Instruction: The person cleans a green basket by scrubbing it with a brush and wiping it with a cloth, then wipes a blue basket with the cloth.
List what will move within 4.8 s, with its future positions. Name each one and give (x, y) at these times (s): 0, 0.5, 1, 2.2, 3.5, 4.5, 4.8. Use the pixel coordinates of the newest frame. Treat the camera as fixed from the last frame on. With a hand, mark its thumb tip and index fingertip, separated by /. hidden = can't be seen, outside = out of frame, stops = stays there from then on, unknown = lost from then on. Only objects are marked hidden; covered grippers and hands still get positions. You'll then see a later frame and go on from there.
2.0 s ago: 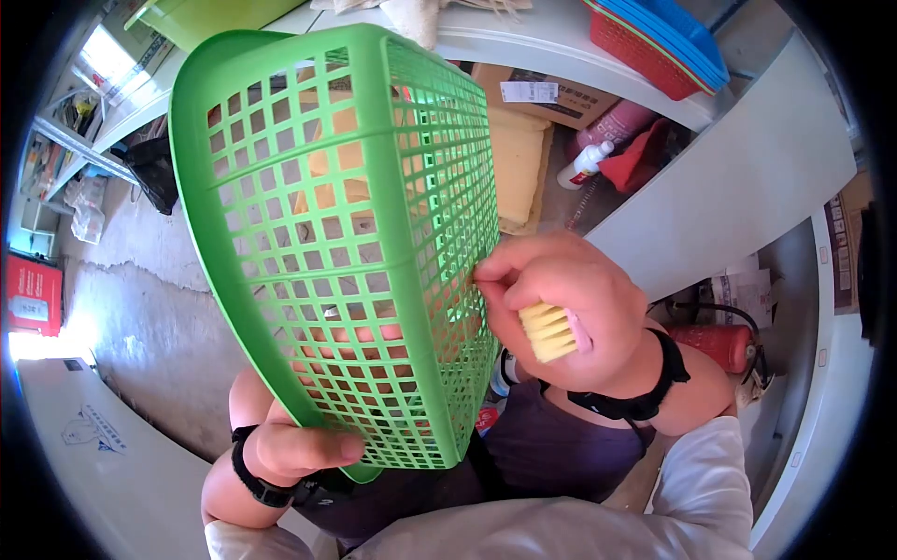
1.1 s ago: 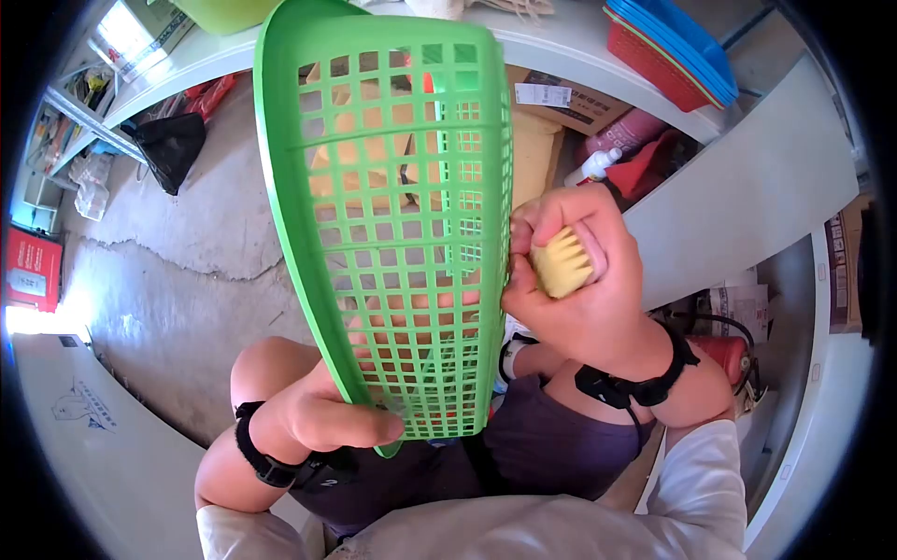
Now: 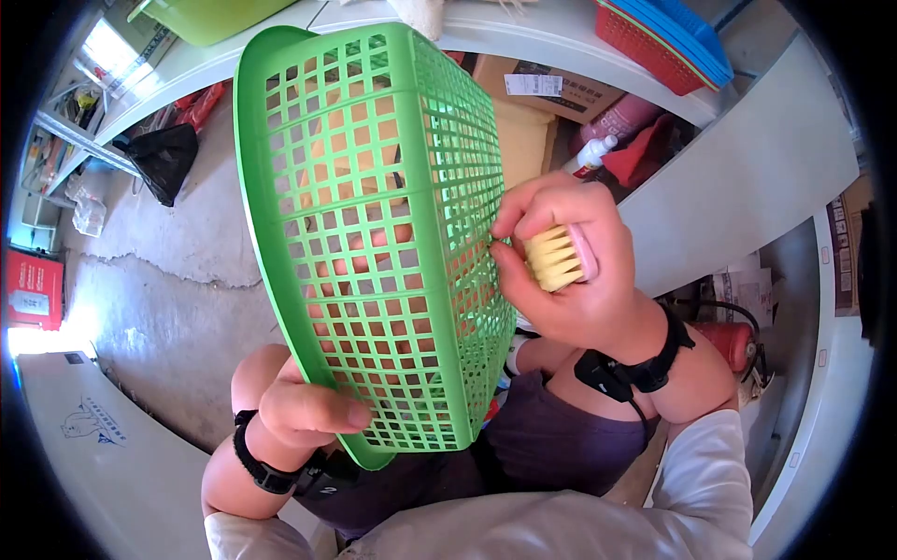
green perforated plastic basket: (381, 241) (390, 239) (394, 248) (388, 209) hidden (361, 220) (360, 224)
pink brush with yellow bristles: (561, 258) (551, 265) (593, 262) (539, 272) (526, 270) (528, 276) (562, 258)
left hand: (336, 426)/(402, 317) (369, 437)/(401, 296) (298, 432)/(374, 327) (403, 424)/(439, 284) unknown
right hand: (498, 256)/(517, 223) (504, 271)/(515, 228) (521, 288)/(559, 228) (483, 259)/(505, 222) (476, 240)/(495, 208) (473, 256)/(489, 225) (505, 243)/(536, 207)

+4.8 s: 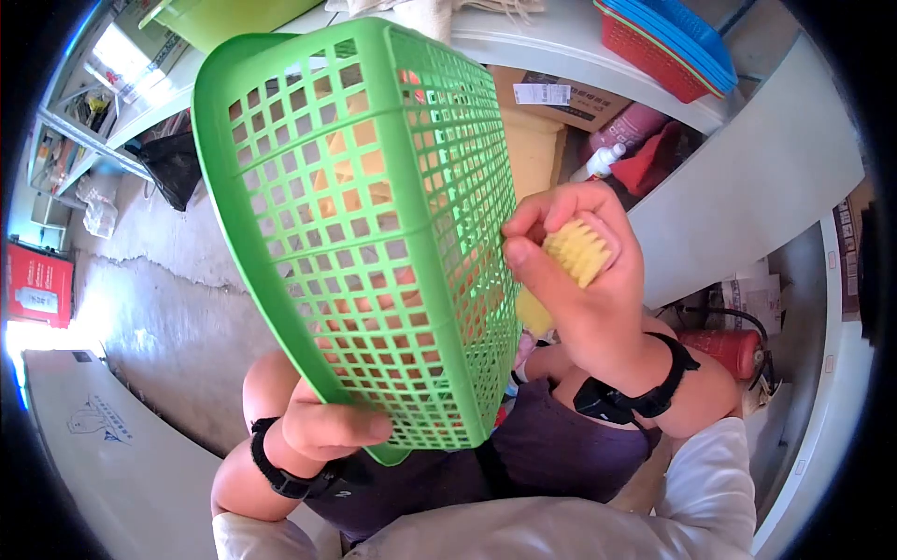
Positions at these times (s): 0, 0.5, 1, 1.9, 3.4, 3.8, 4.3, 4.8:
green perforated plastic basket: (371, 235) (370, 228) (350, 225) (375, 222) (396, 220) (407, 219) stops
pink brush with yellow bristles: (565, 269) (572, 287) (561, 299) (548, 268) (540, 295) (529, 294) stops
left hand: (372, 442)/(409, 314) (379, 445)/(403, 305) (395, 459)/(413, 324) (416, 439)/(456, 366) (417, 418)/(470, 309) (417, 413)/(469, 300) (431, 409)/(470, 292) (428, 414)/(489, 310)
right hand: (510, 254)/(540, 219) (515, 281)/(522, 239) (509, 276)/(509, 253) (493, 290)/(503, 261) (495, 256)/(510, 239) (491, 253)/(502, 228) stops

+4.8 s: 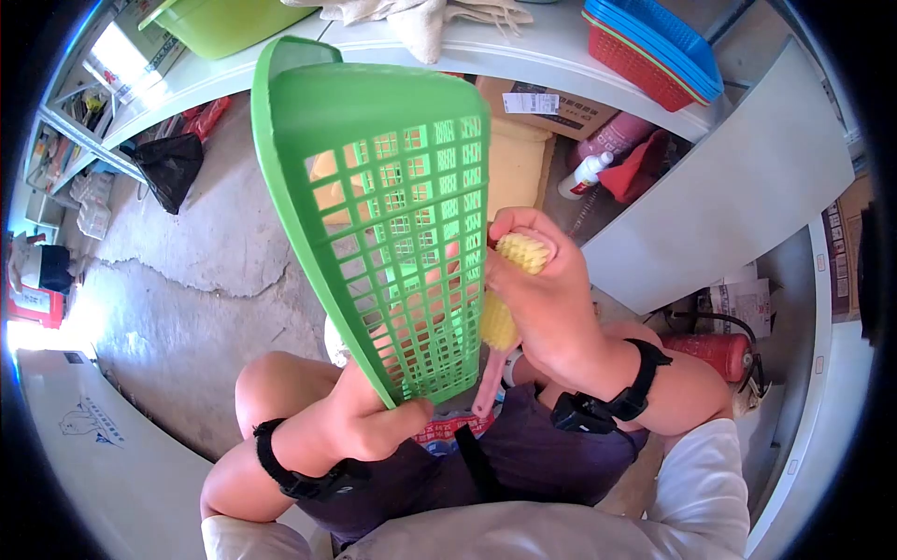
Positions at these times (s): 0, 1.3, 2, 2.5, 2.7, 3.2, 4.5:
green perforated plastic basket: (390, 224) (370, 247) (380, 248) (381, 252) (397, 255) (386, 246) (319, 240)
pink brush with yellow bristles: (509, 294) (529, 292) (528, 274) (548, 271) (567, 269) (577, 257) (405, 214)
left hand: (414, 413)/(471, 312) (366, 428)/(417, 294) (399, 447)/(427, 323) (354, 427)/(396, 302) (327, 416)/(391, 309) (388, 349)/(408, 259) (332, 278)/(320, 234)
right hand: (473, 251)/(484, 234) (482, 274)/(489, 252) (483, 285)/(493, 259) (503, 263)/(510, 250) (531, 247)/(534, 227) (564, 207)/(561, 168) (372, 210)/(393, 137)

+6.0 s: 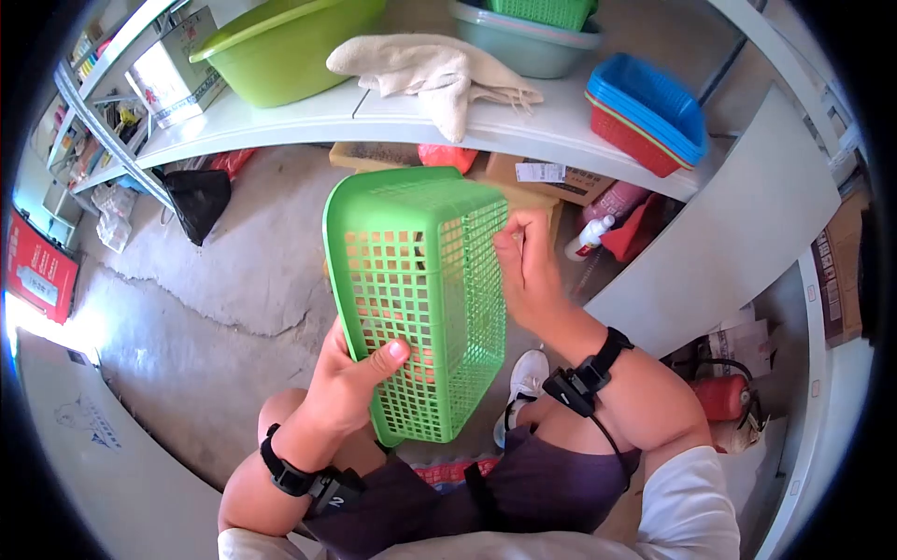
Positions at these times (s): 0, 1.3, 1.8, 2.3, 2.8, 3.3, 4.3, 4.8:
green perforated plastic basket: (418, 298) (405, 249) (477, 236) (503, 225) stops
pink brush with yellow bristles: hidden (525, 377) (548, 305) (556, 289) (501, 292) (418, 351) (407, 337) (404, 336)
left hand: (408, 344)/(410, 306) (335, 286)/(312, 266) (332, 307)/(312, 259) (341, 307)/(326, 262) (427, 349)/(405, 283) (409, 354)/(423, 347) (380, 361)/(398, 343) (373, 348)/(389, 331)
right hand: (494, 237)/(506, 236) (480, 302)/(479, 292) (513, 254)/(513, 255) (546, 242)/(565, 240) (486, 215)/(493, 221) (570, 531)/(652, 458) outside/(717, 556) outside/(707, 550)

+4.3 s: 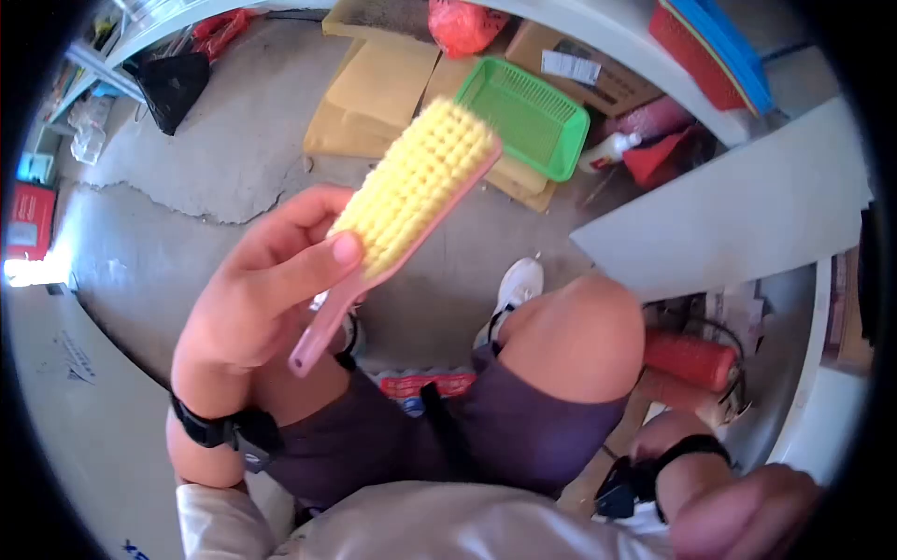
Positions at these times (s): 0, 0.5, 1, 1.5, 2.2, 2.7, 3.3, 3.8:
pink brush with yellow bristles: (392, 217) (388, 214) (384, 210) (380, 209) (369, 205) stops
left hand: (343, 255)/(377, 226) (333, 232)/(366, 207) (328, 234)/(361, 208) (321, 234)/(355, 208) (312, 233)/(340, 191) (304, 226)/(340, 195) (307, 225)/(343, 191) (308, 224)/(346, 190)

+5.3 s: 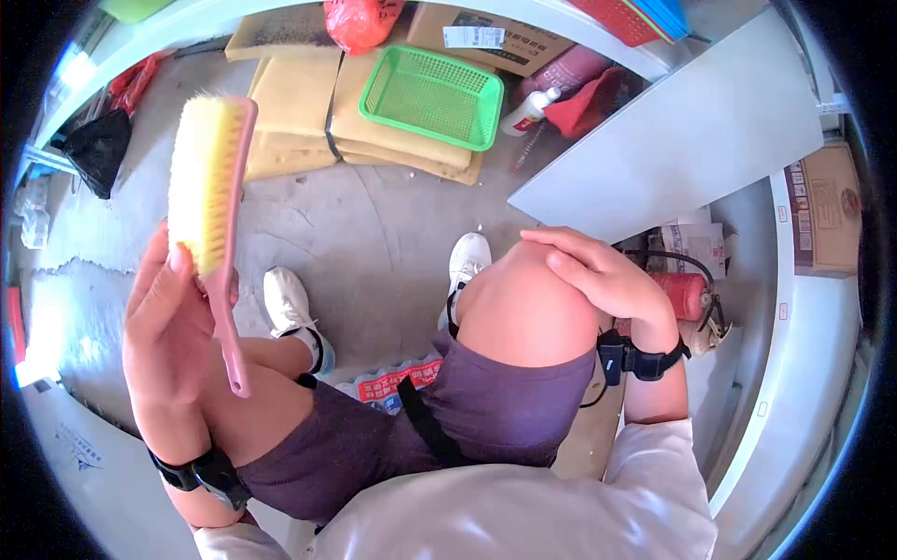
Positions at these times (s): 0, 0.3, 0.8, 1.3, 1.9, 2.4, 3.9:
pink brush with yellow bristles: (213, 217) (236, 224) (218, 198) (194, 191) (198, 140) (215, 144) (195, 35)
white cloth: hidden outside outside outside (530, 66) (361, 264) (351, 243)
left hand: (168, 240)/(203, 214) (196, 251)/(224, 213) (191, 207)/(218, 194) (202, 177)/(194, 183) (207, 185)/(192, 130) (244, 266)/(176, 159) (150, 107)/(160, 69)
right hand: (548, 261)/(529, 238) (539, 248)/(525, 242) (452, 56)/(445, 44) outside (662, 85)/outside (374, 271)/(352, 223) (386, 194)/(351, 201)

